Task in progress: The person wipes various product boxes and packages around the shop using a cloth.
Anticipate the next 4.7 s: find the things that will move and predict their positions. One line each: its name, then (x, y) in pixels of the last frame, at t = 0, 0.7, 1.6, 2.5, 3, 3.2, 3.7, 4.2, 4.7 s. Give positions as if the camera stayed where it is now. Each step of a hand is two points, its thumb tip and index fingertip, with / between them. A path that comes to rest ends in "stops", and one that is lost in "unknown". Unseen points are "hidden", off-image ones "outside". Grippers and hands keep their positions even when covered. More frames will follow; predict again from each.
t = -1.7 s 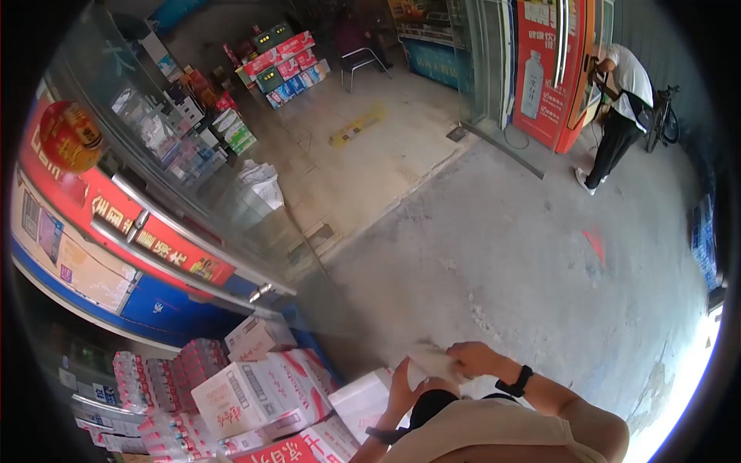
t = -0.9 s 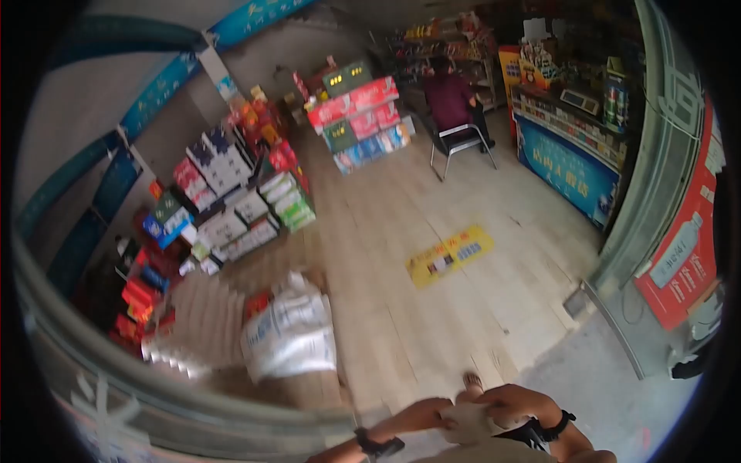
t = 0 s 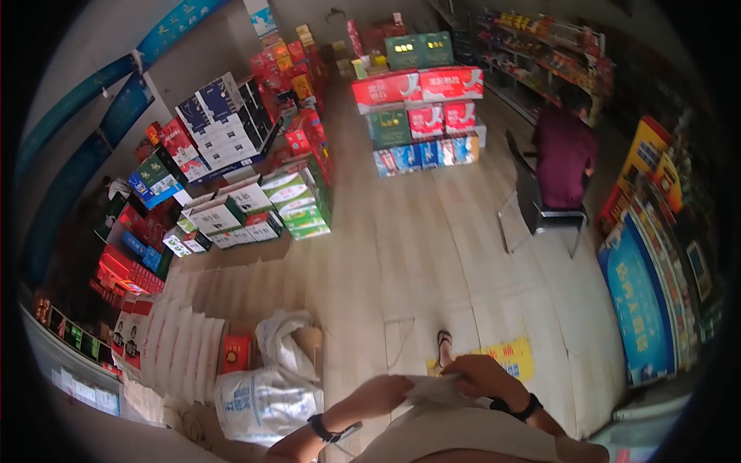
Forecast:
white cloth: (434, 391) (346, 167) (326, 94) (328, 76) (328, 72) (330, 64) (338, 57) (364, 58) (367, 58)
left hand: (407, 395)/(407, 390) (336, 167)/(337, 164) (313, 102)/(313, 102) (328, 79)/(330, 77) (324, 72)/(325, 72) (326, 65)/(328, 63) (338, 62)/(337, 57) (359, 62)/(363, 59) (361, 61)/(365, 58)
right hand: (456, 381)/(445, 371) (355, 168)/(353, 166) (338, 84)/(339, 83) (331, 76)/(332, 78) (330, 72)/(331, 73) (333, 64)/(333, 65) (339, 55)/(339, 56) (362, 58)/(365, 56) (361, 60)/(366, 57)

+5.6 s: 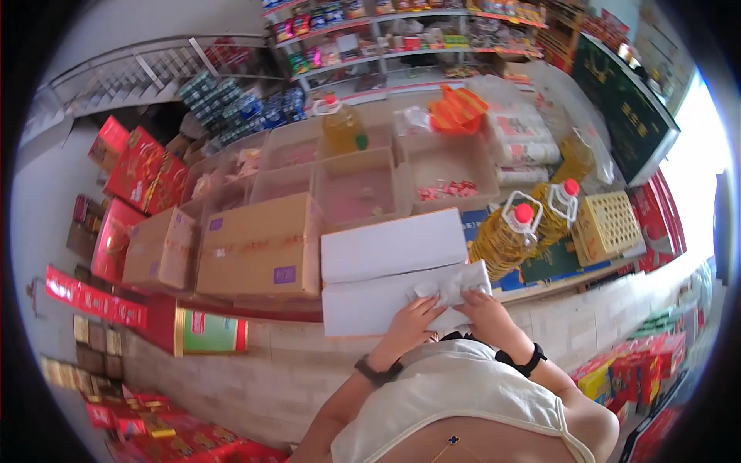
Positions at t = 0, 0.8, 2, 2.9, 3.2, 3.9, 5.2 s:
white cloth: (454, 285) (421, 288) (376, 317) (273, 373) (244, 389) (254, 266) (272, 240)
left hand: (434, 332)/(444, 305) (404, 330)/(408, 305) (375, 359)/(366, 337) (269, 384)/(271, 372) (239, 408)/(239, 391) (235, 272)/(243, 264) (252, 232)/(264, 223)
right hand: (471, 326)/(455, 305) (447, 315)/(424, 306) (402, 342)/(377, 334) (284, 379)/(275, 376) (253, 385)/(241, 385) (269, 295)/(254, 272) (149, 334)/(159, 341)

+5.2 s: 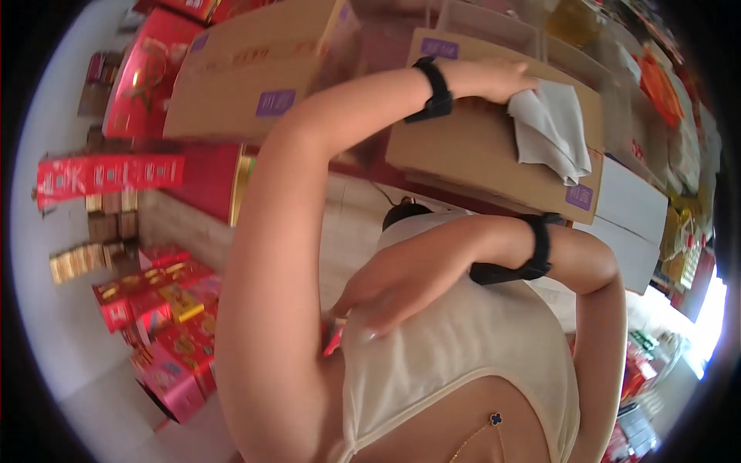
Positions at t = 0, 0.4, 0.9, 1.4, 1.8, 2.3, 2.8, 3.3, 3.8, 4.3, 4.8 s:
white cloth: (549, 127) (545, 128) (544, 126) (542, 127) (540, 127) (503, 133) (476, 120) (573, 205) (502, 194) (411, 178) (558, 223)
left hand: (508, 93)/(535, 93) (506, 87)/(534, 94) (521, 93)/(526, 88) (518, 89)/(522, 86) (505, 85)/(521, 88) (447, 153)/(471, 127) (432, 147)/(444, 108) (530, 200)/(573, 199) (470, 192)/(506, 203) (384, 196)/(411, 177) (542, 227)/(561, 234)
right hand: (359, 328)/(345, 312) (350, 398)/(326, 390) (351, 387)/(335, 368) (364, 381)/(338, 351) (365, 382)/(339, 350) (495, 218)/(489, 156) (489, 161)/(490, 119) (556, 238)/(576, 222) (487, 232)/(510, 215) (419, 210)/(423, 190) (540, 242)/(553, 231)

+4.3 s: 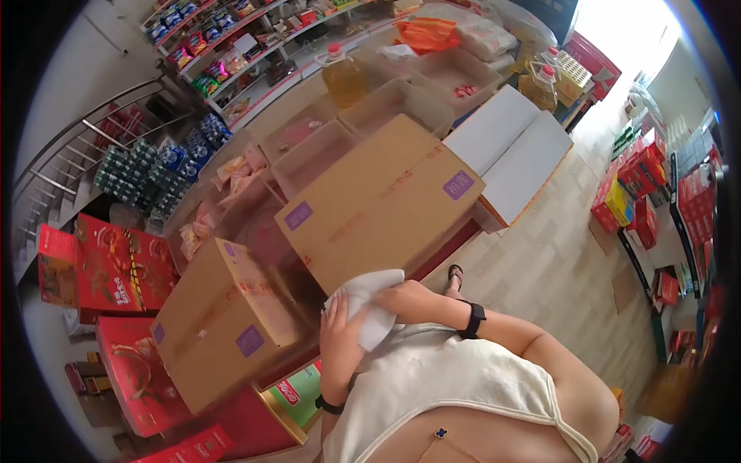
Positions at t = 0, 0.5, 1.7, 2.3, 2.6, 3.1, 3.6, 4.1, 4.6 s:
white cloth: (367, 303) (472, 210) (515, 332) (557, 454) outside hidden hidden outside outside
left hand: (365, 329)/(366, 303) (466, 227)/(479, 213) (501, 326)/(512, 317) (565, 443)/(567, 455) outside unknown
right hand: (394, 313)/(382, 301) (480, 232)/(478, 216) (523, 344)/(529, 331) (545, 458)/(557, 458) outside unknown

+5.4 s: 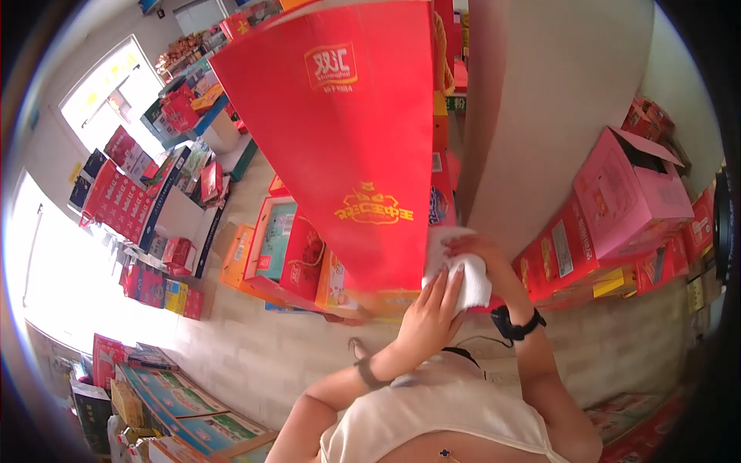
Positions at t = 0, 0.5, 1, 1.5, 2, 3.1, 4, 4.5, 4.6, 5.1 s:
white cloth: (459, 269) (464, 228) (474, 301) (451, 338) (396, 317) (413, 322) (543, 344) (655, 277) (666, 251) (668, 210)
left hand: (460, 315)/(457, 271) (460, 262)/(457, 225) (448, 332)/(473, 314) (428, 341)/(452, 322) (383, 332)/(382, 321) (390, 329)/(399, 319) (515, 354)/(536, 334) (631, 289)/(644, 276) (642, 268)/(660, 253) (660, 234)/(669, 212)
right hand: (460, 273)/(452, 252) (467, 212)/(456, 207) (475, 298)/(466, 286) (460, 337)/(454, 325) (425, 333)/(414, 314) (424, 337)/(422, 317) (528, 362)/(535, 343) (653, 303)/(660, 289) (664, 281)/(671, 270) (669, 225)/(670, 209)

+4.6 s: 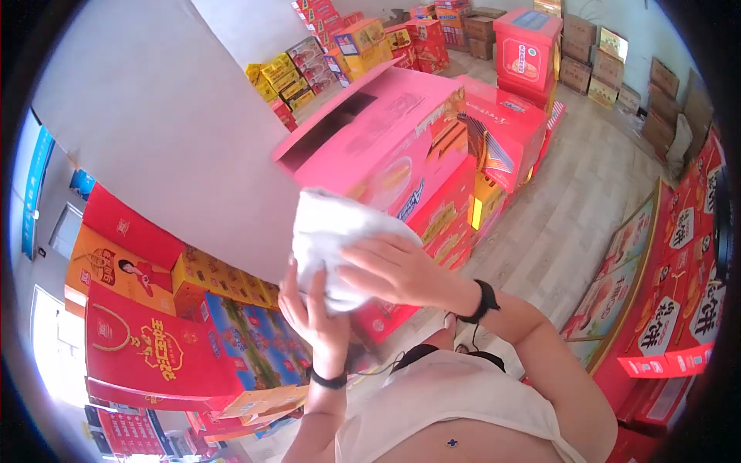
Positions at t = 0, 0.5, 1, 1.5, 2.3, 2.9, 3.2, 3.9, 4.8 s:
white cloth: (342, 245) (373, 152) (413, 123) (524, 129) (561, 62) (555, 80) (568, 80) (578, 55) (518, 22)
left hand: (327, 292)/(320, 267) (380, 191)/(369, 158) (428, 156)/(417, 134) (496, 92)/(490, 75) (562, 81)/(564, 65) (562, 95)/(557, 80) (573, 87)/(568, 78) (578, 58)/(576, 55) (519, 22)/(513, 20)
right hand: (364, 282)/(349, 271) (392, 162)/(373, 149) (431, 136)/(417, 122) (540, 140)/(531, 129) (571, 76)/(567, 64) (566, 88)/(559, 78) (575, 89)/(568, 81) (583, 57)/(578, 53) (521, 24)/(515, 23)

